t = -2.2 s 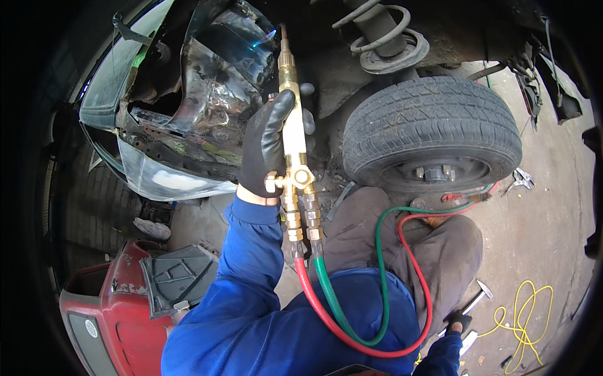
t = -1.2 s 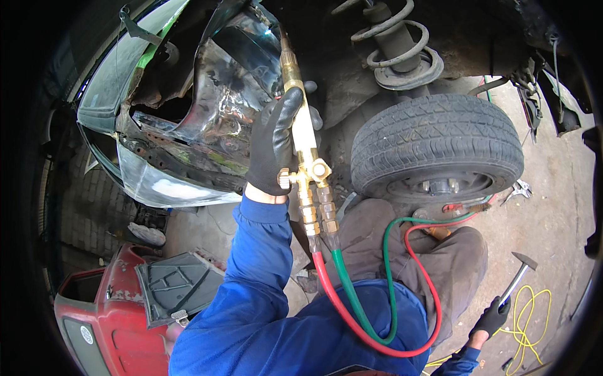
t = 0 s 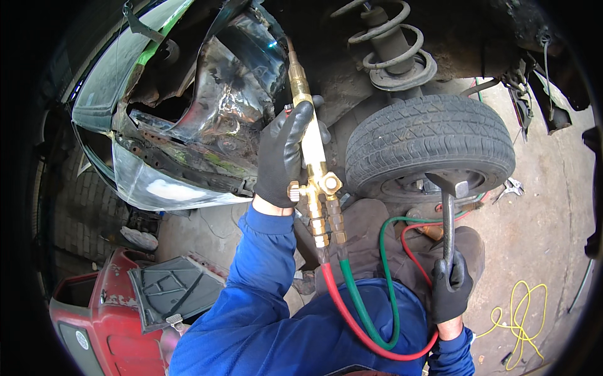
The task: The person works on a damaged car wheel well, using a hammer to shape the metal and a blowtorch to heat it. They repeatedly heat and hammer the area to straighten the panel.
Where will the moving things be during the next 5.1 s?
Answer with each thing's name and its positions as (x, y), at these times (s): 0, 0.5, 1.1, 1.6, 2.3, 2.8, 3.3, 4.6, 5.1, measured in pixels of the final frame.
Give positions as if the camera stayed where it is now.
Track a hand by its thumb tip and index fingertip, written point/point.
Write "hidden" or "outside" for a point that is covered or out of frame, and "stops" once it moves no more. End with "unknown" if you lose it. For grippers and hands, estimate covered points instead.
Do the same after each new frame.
brass blowtorch with red and green hoses: (312, 146) (315, 150) (314, 144) (309, 132) (317, 150) (321, 161) (323, 170) (312, 136) (345, 161)
metal-handled hammer: (449, 235) (449, 220) (444, 218) (440, 215) (440, 215) (440, 215) (439, 215) (421, 209) (418, 194)
small red lighter: (288, 110) (292, 115) (290, 111) (284, 98) (293, 115) (298, 127) (300, 137) (289, 102) (323, 130)
left hand: (304, 103)/(322, 105) (308, 110)/(324, 109) (306, 104)/(320, 102) (300, 91)/(316, 92) (309, 109)/(322, 106) (316, 123)/(328, 119) (317, 131)/(331, 131) (304, 96)/(320, 96) (344, 124)/(350, 110)
right hand: (440, 264)/(446, 249) (444, 253)/(453, 232) (441, 251)/(449, 228) (438, 250)/(445, 228) (438, 251)/(445, 229) (438, 251)/(445, 230) (438, 247)/(446, 226) (425, 244)/(432, 223) (429, 228)/(431, 210)

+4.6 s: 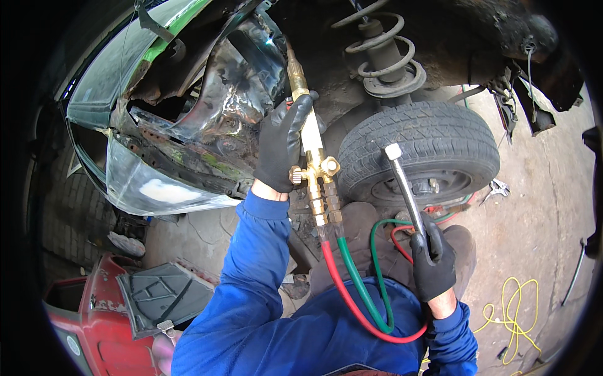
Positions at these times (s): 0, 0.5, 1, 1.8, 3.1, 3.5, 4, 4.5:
brass blowtorch with red and green hoses: (310, 134) (342, 157) (337, 151) (331, 132) (346, 135) (346, 139) (358, 143) (390, 204)
metal-handled hammer: (411, 204) (408, 190) (434, 187) (449, 121) (456, 126) stops
small red lighter: (289, 102) (322, 128) (315, 119) (306, 104) (323, 109) (323, 116) (333, 121) (364, 191)
left hand: (305, 97)/(317, 98) (343, 122)/(346, 111) (334, 114)/(341, 111) (321, 101)/(333, 100) (338, 115)/(343, 108) (337, 111)/(346, 118) (356, 123)/(356, 133) (378, 183)/(387, 195)
right hand: (416, 237)/(422, 218) (419, 221)/(421, 205) (439, 218)/(445, 200) (464, 139)/(466, 117) (346, 189)/(340, 158) (352, 198)/(346, 169) (366, 206)/(362, 182) (406, 257)/(412, 225)

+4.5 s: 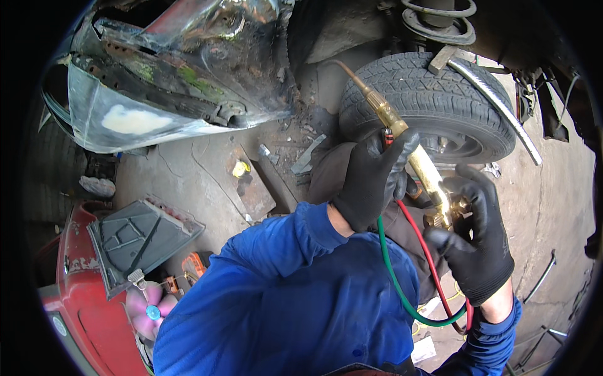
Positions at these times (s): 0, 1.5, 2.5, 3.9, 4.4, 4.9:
brass blowtorch with red and green hoses: (419, 162) (298, 195) hidden hidden hidden (370, 119)
metal-handled hammer: (492, 97) (492, 97) (486, 104) (343, 14) (320, 15) (331, 8)
small red lighter: (388, 138) hidden (137, 94) outside stops
left hand: (410, 134)/(413, 149) (281, 155)/(281, 144) (165, 46)/(154, 21) outside stops
right hand: (429, 228)/(443, 193) (346, 179)/(345, 164) (493, 125)/(501, 116) (318, 18)/(321, 34) (310, 21)/(316, 39) (325, 25)/(330, 30)

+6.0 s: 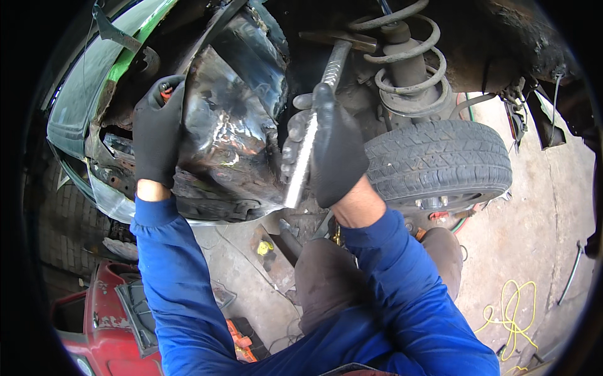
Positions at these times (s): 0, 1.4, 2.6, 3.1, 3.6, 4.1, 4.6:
metal-handled hammer: (317, 113) (305, 124) (329, 144) (328, 148) (309, 133) (307, 141) (327, 130)
small red lighter: (167, 92) (177, 120) (175, 119) (174, 119) stops
left hand: (182, 85)/(184, 83) (194, 120)/(193, 121) (188, 123)/(186, 127) (187, 123)/(187, 126) (182, 126)/(182, 129) (181, 128)/(183, 129) (175, 126)/(178, 129)
right hand: (325, 88)/(299, 107) (294, 132)/(313, 128) (304, 137)/(308, 135) (308, 147)/(321, 144) (291, 134)/(309, 131) (292, 165)/(313, 156) (317, 147)/(305, 162)

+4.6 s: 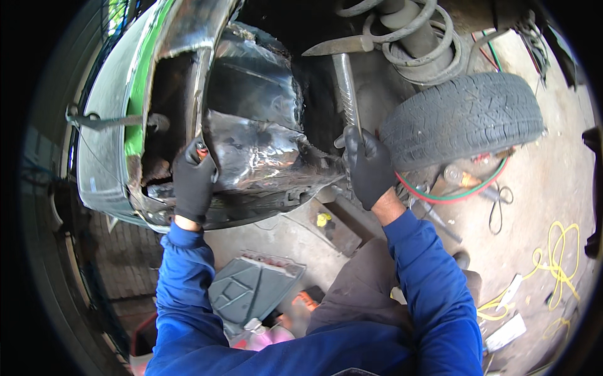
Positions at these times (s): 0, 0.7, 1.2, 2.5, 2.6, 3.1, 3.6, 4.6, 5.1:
metal-handled hammer: (351, 111) (321, 87) (313, 82) (321, 81) (338, 83) (323, 96) (335, 87) (319, 92) (323, 96)
small red lighter: (202, 152) (186, 149) (184, 152) (180, 157) (180, 158) (179, 158) (177, 159) (180, 161) (174, 157)
left hand: (207, 155)/(211, 155) (197, 143)/(196, 137) (196, 143)/(195, 136) (190, 150)/(186, 138) (189, 150)/(186, 139) (187, 151)/(183, 138) (185, 153)/(182, 139) (188, 151)/(184, 140) (183, 152)/(180, 139)
right hand: (346, 131)/(339, 146) (325, 95)/(317, 117) (315, 98)/(320, 117) (324, 95)/(321, 118) (330, 96)/(323, 121) (325, 108)/(324, 132) (328, 108)/(323, 132) (325, 104)/(322, 132) (324, 113)/(324, 140)

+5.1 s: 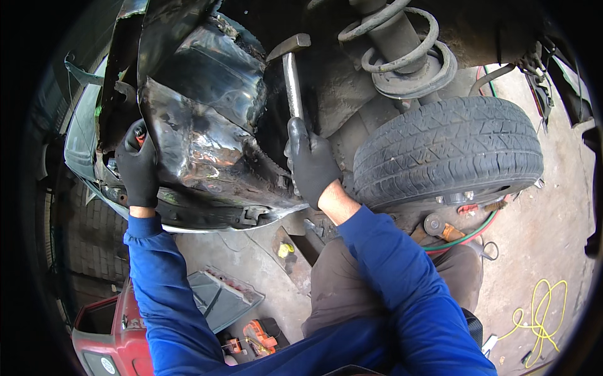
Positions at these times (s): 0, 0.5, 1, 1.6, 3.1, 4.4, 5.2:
metal-handled hammer: (295, 108) (292, 116) (292, 117) (305, 112) (434, 164) (425, 164) (422, 162)
small red lighter: (140, 137) (133, 139) (131, 140) (146, 135) hidden hidden (180, 213)
left hand: (149, 134)/(151, 122) (143, 133)/(145, 123) (143, 134)/(147, 128) (159, 123)/(159, 119) (181, 177)/(176, 171) (170, 174)/(173, 174) (178, 173)/(176, 166)
right hand: (291, 126)/(289, 156) (292, 126)/(283, 160) (293, 126)/(285, 161) (304, 119)/(300, 157) (427, 179)/(449, 198) (418, 179)/(442, 201) (422, 184)/(443, 196)

